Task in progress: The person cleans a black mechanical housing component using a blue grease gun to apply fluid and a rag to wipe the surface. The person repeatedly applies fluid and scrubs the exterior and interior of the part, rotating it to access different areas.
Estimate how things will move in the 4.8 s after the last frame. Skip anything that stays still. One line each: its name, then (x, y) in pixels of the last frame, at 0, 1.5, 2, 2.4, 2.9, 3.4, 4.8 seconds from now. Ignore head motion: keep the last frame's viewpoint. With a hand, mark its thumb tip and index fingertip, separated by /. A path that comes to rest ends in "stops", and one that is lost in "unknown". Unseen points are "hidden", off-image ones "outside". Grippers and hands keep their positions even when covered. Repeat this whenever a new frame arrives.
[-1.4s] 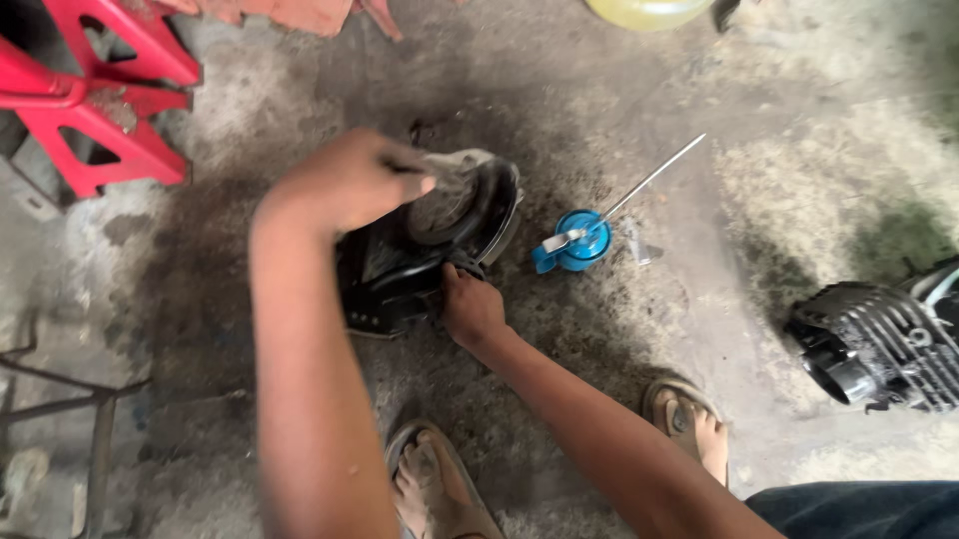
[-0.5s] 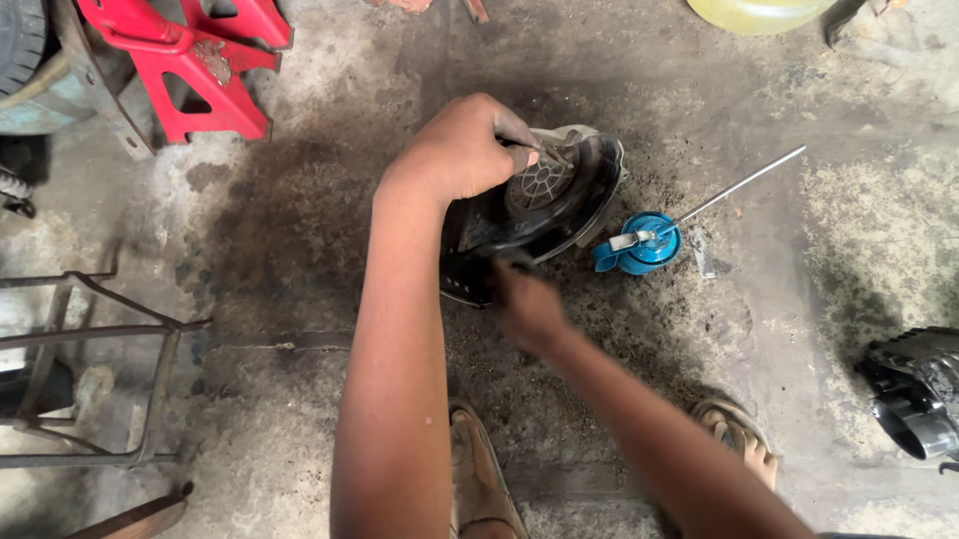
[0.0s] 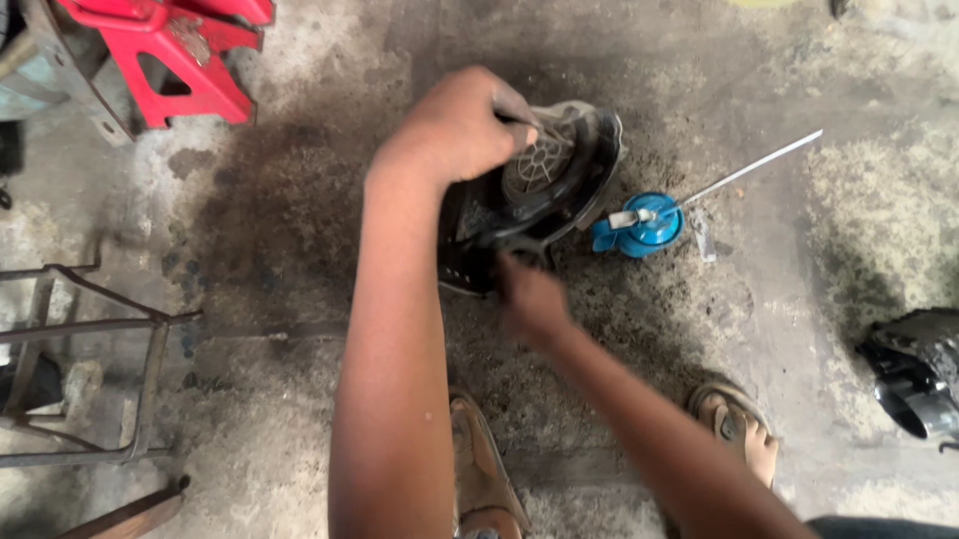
black fan housing cover: (521, 199) (518, 210) (514, 217) (512, 210) (475, 189) (460, 225) (486, 162)
dark dirty rag: (520, 258) (564, 246) (565, 246) (567, 240) (443, 288) (458, 290) (534, 228)
left hand: (534, 134)/(535, 115) (491, 143)/(431, 78) (413, 204)/(348, 194) (429, 260)/(402, 255) (488, 151)/(440, 114) (536, 186)/(477, 172) (529, 124)/(466, 114)
right hand: (507, 285)/(507, 254) (532, 271)/(540, 252) (531, 272)/(534, 252) (533, 257)/(541, 251) (442, 307)/(439, 295) (452, 295)/(452, 284) (487, 258)/(498, 257)

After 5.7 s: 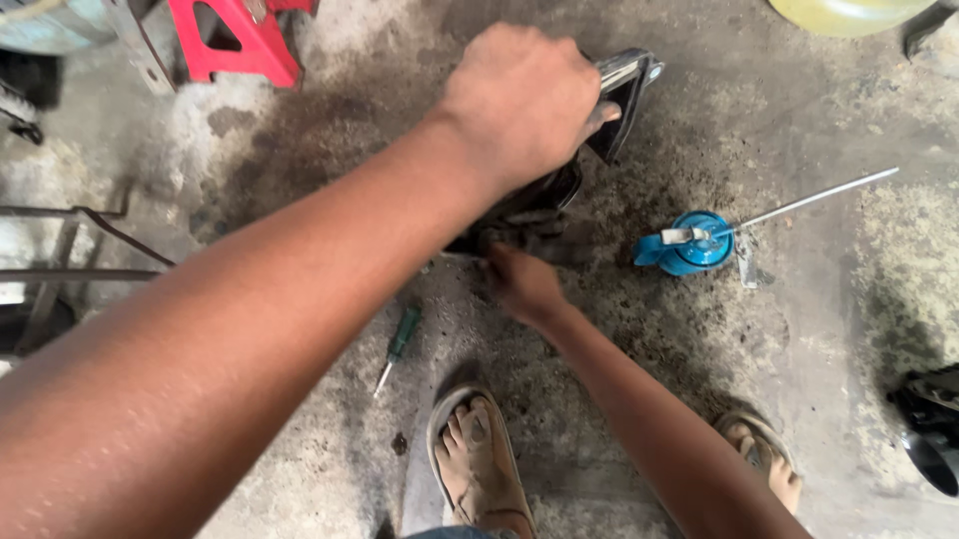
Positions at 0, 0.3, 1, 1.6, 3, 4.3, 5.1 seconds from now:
black fan housing cover: (551, 168) (547, 167) (533, 175) (526, 174) (537, 173) (567, 171) (511, 146)
dark dirty rag: (524, 244) (516, 246) (514, 255) (511, 248) (513, 246) (545, 242) (535, 243)
left hand: (615, 118)/(556, 103) (617, 116)/(556, 105) (598, 113)/(542, 108) (598, 95)/(544, 94) (593, 91)/(542, 97) (604, 87)/(555, 98) (488, 47)/(444, 58)
right hand: (496, 255)/(497, 250) (521, 241)/(496, 249) (502, 268)/(496, 248) (493, 265)/(495, 259) (499, 264)/(506, 257) (544, 248)/(549, 241) (546, 240)/(551, 243)

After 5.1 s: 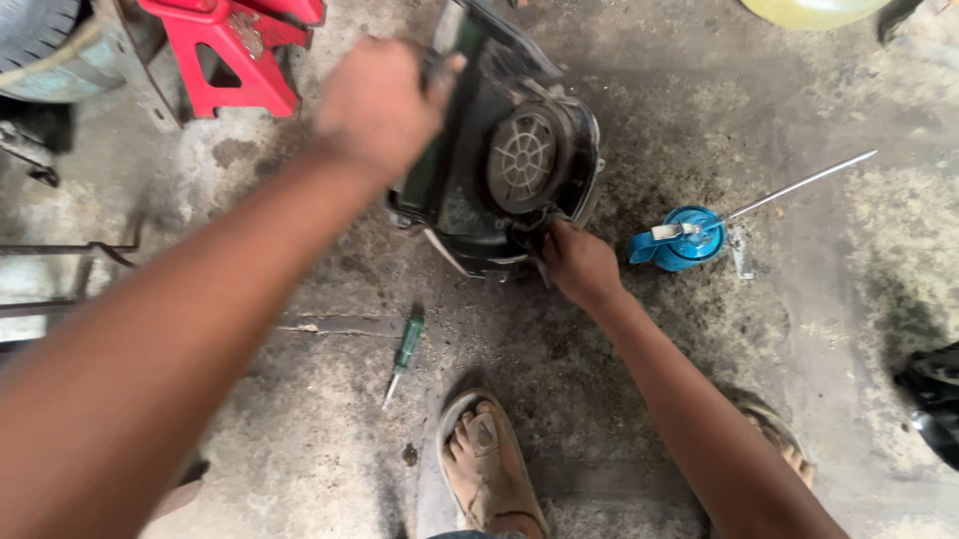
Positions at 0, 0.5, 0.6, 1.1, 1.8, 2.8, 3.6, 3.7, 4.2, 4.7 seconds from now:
black fan housing cover: (494, 150) (442, 182) (443, 181) (442, 179) (447, 173) (479, 192) (454, 224) (446, 222) (446, 237) (488, 225)
dark dirty rag: (536, 243) (483, 288) (502, 284) (551, 260) (596, 285) (542, 264) (512, 284) (506, 286) (539, 291) (566, 313)
left hand: (461, 60)/(424, 75) (472, 114)/(431, 102) (477, 102)/(434, 89) (480, 91)/(438, 83) (480, 87)/(442, 81) (522, 114)/(523, 84) (481, 114)/(485, 105) (467, 115)/(467, 108) (466, 101)/(472, 83) (522, 63)/(534, 53)
right hand: (547, 239)/(553, 241) (545, 256)/(523, 262) (517, 277)/(521, 260) (572, 239)/(591, 243) (595, 234)/(619, 233) (502, 293)/(490, 281) (491, 308)/(485, 298) (488, 325)/(466, 299) (546, 269)/(549, 259) (560, 293)/(551, 268)

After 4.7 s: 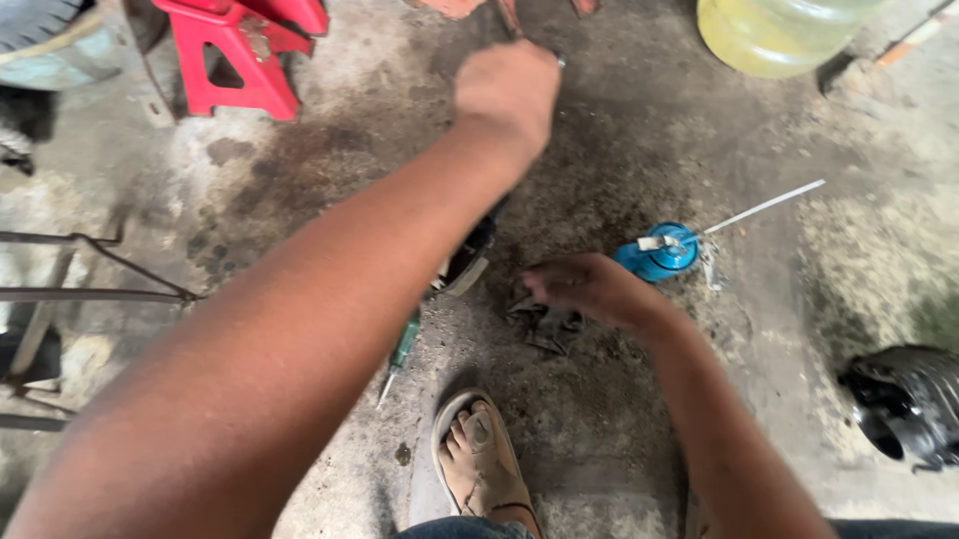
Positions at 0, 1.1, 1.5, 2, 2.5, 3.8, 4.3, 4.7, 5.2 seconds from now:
black fan housing cover: (477, 232) (446, 185) (446, 187) (453, 185) (454, 187) (425, 151) (476, 192) (479, 190) (480, 184)
dark dirty rag: (547, 320) (547, 320) (547, 320) (547, 320) (547, 320) (529, 314) (535, 339) (532, 333) (533, 320)
blue oil can with long spout: (664, 253) (661, 245) (601, 256) (601, 278) (602, 276) (626, 258) stops
left hand: (516, 93)/(526, 86) (468, 97)/(449, 75) (466, 99)/(453, 73) (479, 99)/(465, 71) (475, 97)/(461, 70) (441, 62)/(437, 47) (489, 120)/(491, 102) (495, 121)/(493, 98) (489, 112)/(489, 88)
right hand: (540, 295)/(529, 275) (651, 237)/(623, 244) (635, 260)/(625, 273) (623, 265)/(629, 267) (618, 262)/(625, 270) (538, 307)/(536, 275) (525, 304)/(541, 306) (533, 304)/(540, 281) (542, 283)/(551, 283)

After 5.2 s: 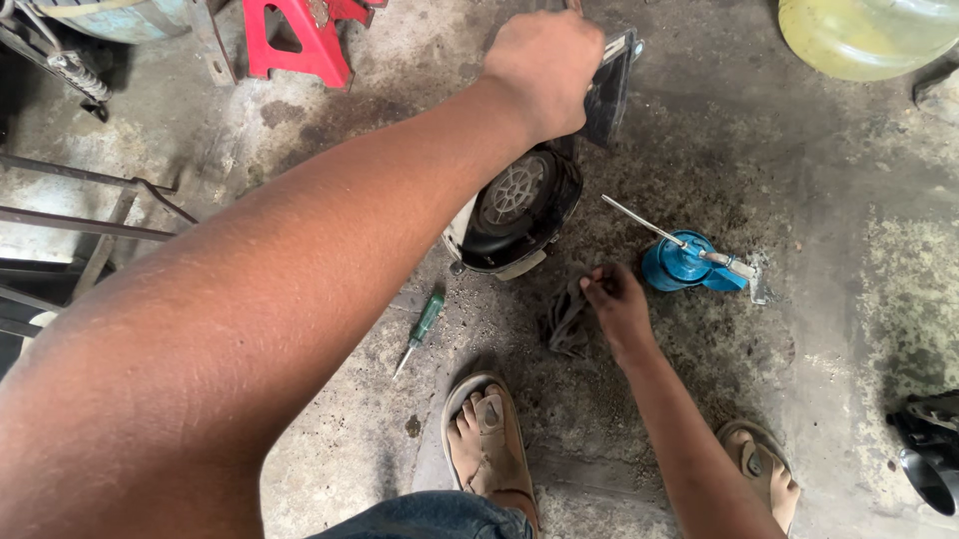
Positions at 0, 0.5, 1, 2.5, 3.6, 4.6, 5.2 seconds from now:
black fan housing cover: (533, 168) (533, 171) (540, 176) (552, 190) hidden (530, 150) (523, 161)
dark dirty rag: (571, 314) (569, 292) (576, 299) (542, 265) (542, 259) (539, 285) (515, 300)
left hand: (553, 93)/(556, 68) (557, 100)/(561, 77) (563, 113)/(568, 86) (581, 105)/(593, 93) (606, 101)/(624, 92) (560, 129)/(556, 43) (513, 65)/(475, 61)
right hand: (583, 280)/(593, 281) (597, 247)/(605, 249) (572, 288)/(580, 264) (543, 269)/(535, 269) (550, 260)/(544, 260) (560, 275)/(555, 275) (510, 296)/(508, 291)

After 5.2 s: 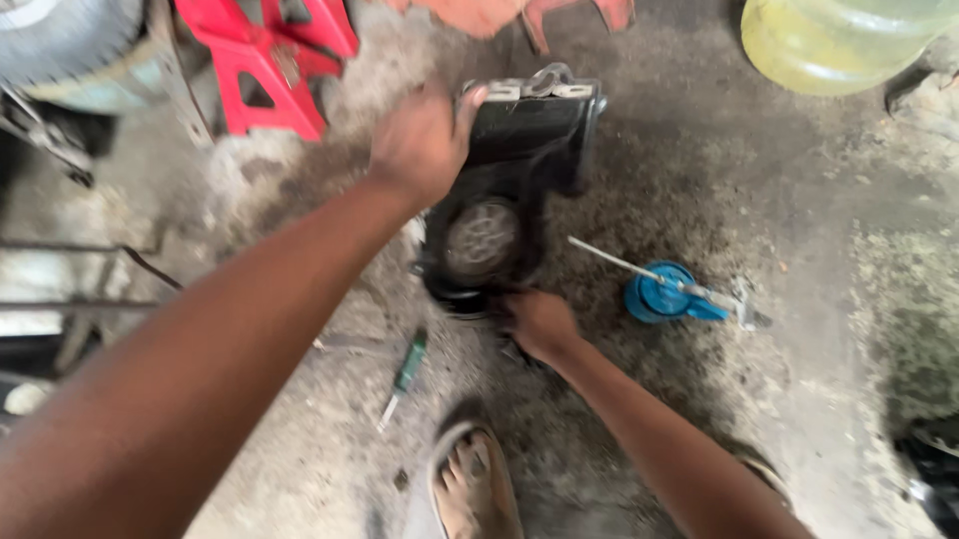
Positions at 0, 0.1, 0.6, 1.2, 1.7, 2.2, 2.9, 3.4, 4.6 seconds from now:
black fan housing cover: (502, 192) (482, 214) (520, 228) (525, 228) (518, 224) (525, 225) (494, 211) (493, 216) (505, 216)
dark dirty rag: (512, 322) (467, 332) (532, 312) (514, 293) (494, 310) (506, 326) (523, 277) (518, 292) (502, 313)
left hand: (482, 98)/(445, 92) (509, 92)/(468, 96) (596, 179)/(553, 132) (593, 191)/(562, 162) (564, 141)/(533, 123) (570, 147)/(544, 131) (575, 157)/(539, 134) (574, 160)/(538, 140) (584, 162)/(550, 139)
right hand: (505, 320)/(504, 314) (471, 325)/(471, 325) (575, 288)/(563, 289) (486, 314)/(482, 307) (492, 346)/(487, 343) (477, 359)/(459, 351) (509, 315)/(510, 311) (501, 323)/(489, 323) (482, 329)/(472, 329)

